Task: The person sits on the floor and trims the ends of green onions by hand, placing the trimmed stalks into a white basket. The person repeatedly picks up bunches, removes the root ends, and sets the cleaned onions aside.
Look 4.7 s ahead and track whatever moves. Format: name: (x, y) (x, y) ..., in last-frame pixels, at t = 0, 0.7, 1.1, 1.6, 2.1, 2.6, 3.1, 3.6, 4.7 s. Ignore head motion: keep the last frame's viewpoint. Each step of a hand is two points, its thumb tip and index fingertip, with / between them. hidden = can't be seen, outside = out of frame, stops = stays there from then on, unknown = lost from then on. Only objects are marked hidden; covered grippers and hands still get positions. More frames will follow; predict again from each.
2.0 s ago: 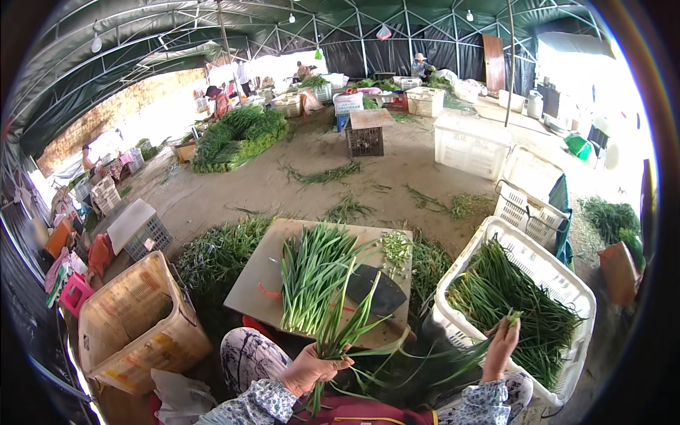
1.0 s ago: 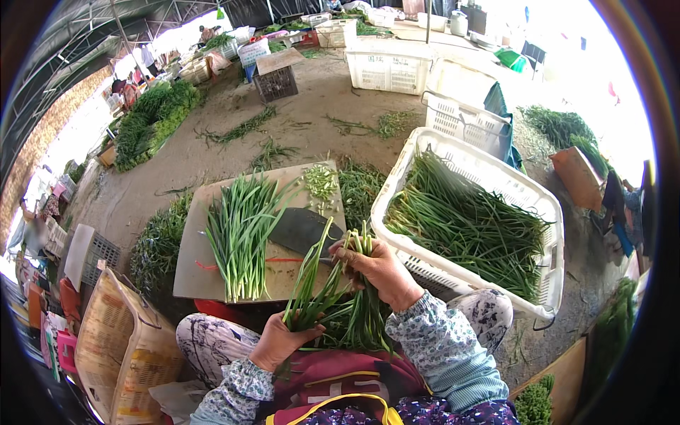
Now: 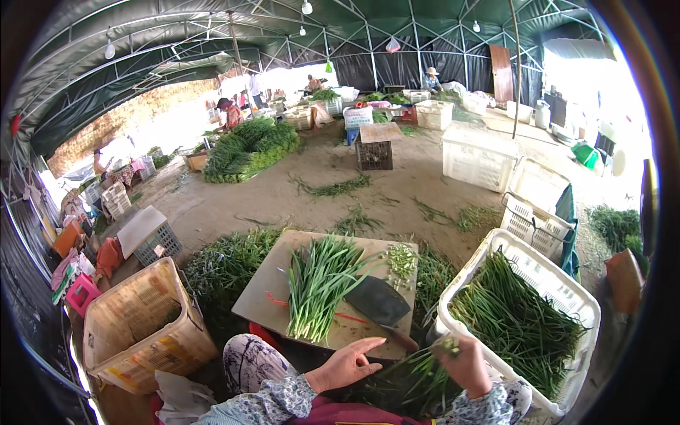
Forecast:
bunch of green onions: (423, 372) (434, 357) (463, 342) (390, 331) (346, 313) (341, 309) (351, 307) (356, 316) (367, 326)
left hand: (380, 365)/(384, 339) (355, 377)/(361, 363) (359, 406)/(366, 397) (419, 363)/(417, 331) (386, 323)/(390, 310) (371, 326)/(377, 309) (382, 339)/(388, 329) (376, 341)/(384, 334) (375, 364)/(382, 353)
right hand: (433, 350)/(439, 351) (456, 323)/(453, 324) (535, 307)/(525, 307) (462, 326)/(446, 325) (430, 347)/(427, 345) (411, 358)/(404, 360) (383, 375)/(382, 373) (382, 398)/(387, 394) (378, 363)/(380, 355)

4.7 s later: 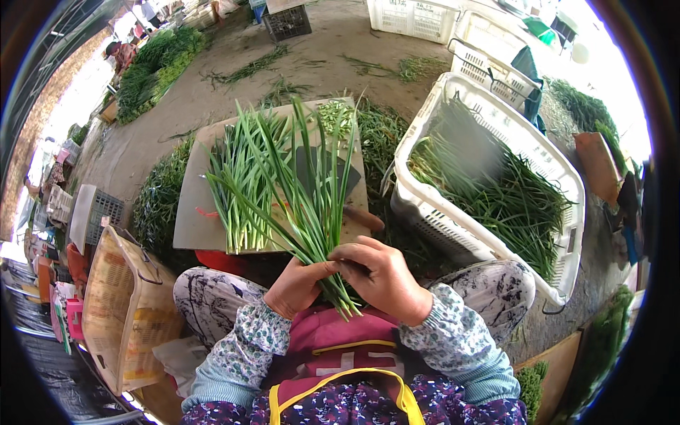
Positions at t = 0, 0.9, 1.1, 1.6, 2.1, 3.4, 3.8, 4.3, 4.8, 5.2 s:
bunch of green onions: (308, 218) (318, 221) (325, 220) (288, 218) (240, 212) (285, 218) (292, 218) (260, 211) (279, 215) (295, 217)
left hand: (335, 264)/(340, 247) (351, 282)/(353, 254) (351, 288)/(354, 256) (324, 245)/(322, 218) (269, 219)/(260, 189) (324, 255)/(313, 210) (323, 260)/(312, 208) (291, 240)/(274, 192) (320, 257)/(314, 221) (332, 253)/(332, 234)
right hand: (336, 268)/(335, 255) (338, 258)/(340, 251) (328, 266)/(332, 250) (387, 249)/(380, 249) (467, 235)/(461, 239) (355, 275)/(350, 269) (355, 284)/(350, 278) (400, 288)/(394, 285) (346, 287)/(345, 280) (351, 263)/(349, 250)

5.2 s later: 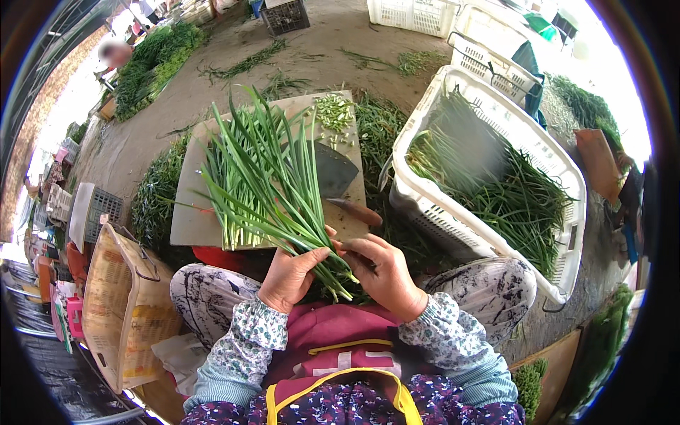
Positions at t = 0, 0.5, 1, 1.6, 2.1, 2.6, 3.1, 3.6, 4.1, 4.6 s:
bunch of green onions: (289, 212) (290, 218) (256, 202) (273, 194) (309, 179) (349, 207) (332, 207) (290, 182) (295, 186) (285, 182)
left hand: (328, 249)/(327, 229) (321, 254)/(320, 219) (285, 233)/(278, 191) (324, 245)/(319, 211) (338, 248)/(340, 229) (331, 241)/(335, 232) (347, 242)/(351, 226) (316, 199)/(311, 162) (321, 196)/(312, 181) (314, 198)/(307, 185)
right hand: (347, 260)/(344, 246) (365, 216)/(360, 219) (399, 270)/(401, 271) (361, 237)/(329, 243) (323, 275)/(341, 227) (339, 261)/(329, 263) (325, 283)/(320, 280) (374, 230)/(340, 235) (376, 229)/(341, 233) (328, 263)/(327, 268)

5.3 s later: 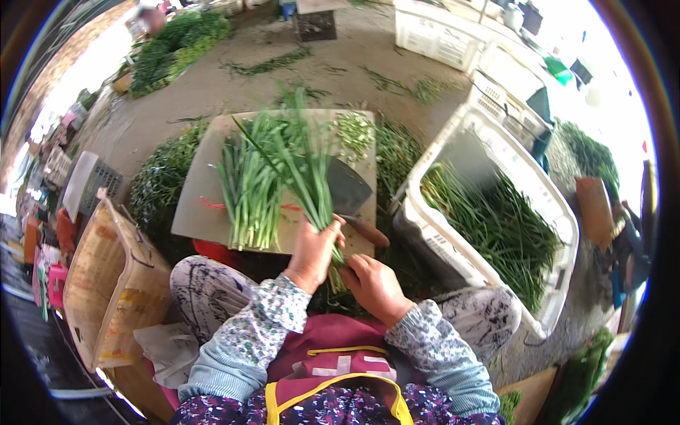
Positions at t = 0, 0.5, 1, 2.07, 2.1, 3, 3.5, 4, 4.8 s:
bunch of green onions: (310, 191) (256, 175) (266, 173) (286, 170) (286, 170) hidden hidden hidden hidden
left hand: (339, 222)/(332, 210) (279, 197)/(270, 185) (265, 192)/(242, 169) (299, 212)/(292, 182) (300, 212)/(293, 182) (229, 207)/(225, 199) (232, 209)/(230, 188) (220, 192)/(210, 177) (388, 177)/(390, 157)
right hand: (343, 273)/(354, 272) (354, 301)/(364, 302) (354, 304)/(353, 303) (351, 304)/(352, 304) (351, 304)/(351, 304) (348, 305)/(349, 304) (349, 304)/(349, 299) (472, 201)/(471, 195) (445, 192)/(452, 185)

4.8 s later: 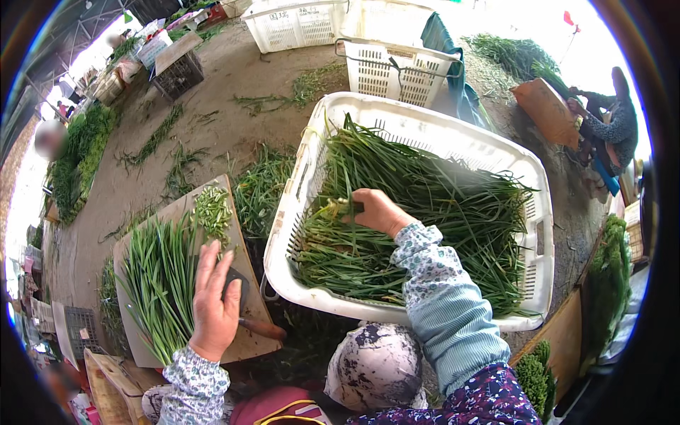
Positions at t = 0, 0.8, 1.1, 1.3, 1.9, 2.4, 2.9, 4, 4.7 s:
bunch of green onions: (340, 202) (351, 191) (344, 201) (354, 185) (509, 259) (348, 372) (276, 382) (278, 388) (271, 396)
left hand: (237, 281)/(229, 254) (334, 225)/(335, 206) (327, 226)/(329, 204) (312, 237)/(310, 212) (303, 313)/(252, 240) (321, 398)/(328, 356) (270, 418)/(296, 401) (281, 418)/(290, 405) outside/(278, 414)
right hand: (346, 220)/(352, 206) (356, 218)/(350, 197) (340, 240)/(338, 224) (350, 204)/(353, 198) (587, 206)/(572, 182) (421, 320)/(394, 298) (401, 313)/(383, 306) (314, 365)/(313, 352) (358, 318)/(358, 313)

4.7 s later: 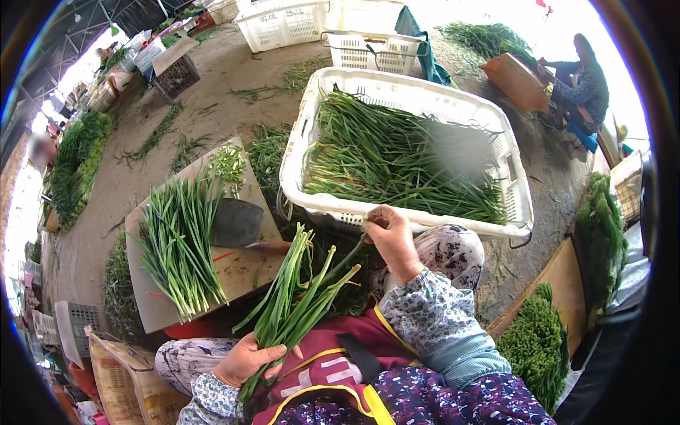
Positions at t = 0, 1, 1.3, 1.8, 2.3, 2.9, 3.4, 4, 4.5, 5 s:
bunch of green onions: (289, 308) (289, 321) (284, 318) (287, 318) (280, 313) (286, 310) (295, 322) (307, 293) (380, 206) (267, 272)
left hand: (286, 348)/(297, 332) (275, 365)/(291, 351) (271, 364)/(288, 353) (275, 366)/(290, 354) (278, 356)/(290, 341) (290, 353)/(292, 337) (290, 359)/(293, 342) (309, 332)/(305, 309) (302, 336)/(293, 304) (237, 291)/(302, 253)
right hand: (361, 224)/(361, 220) (360, 228)/(358, 242) (368, 276)/(352, 248) (363, 228)/(362, 231) (326, 287)/(325, 285) (327, 265)/(318, 241) (323, 226)/(323, 226) (313, 265)/(288, 242) (414, 155)/(396, 149) (309, 356)/(279, 358)

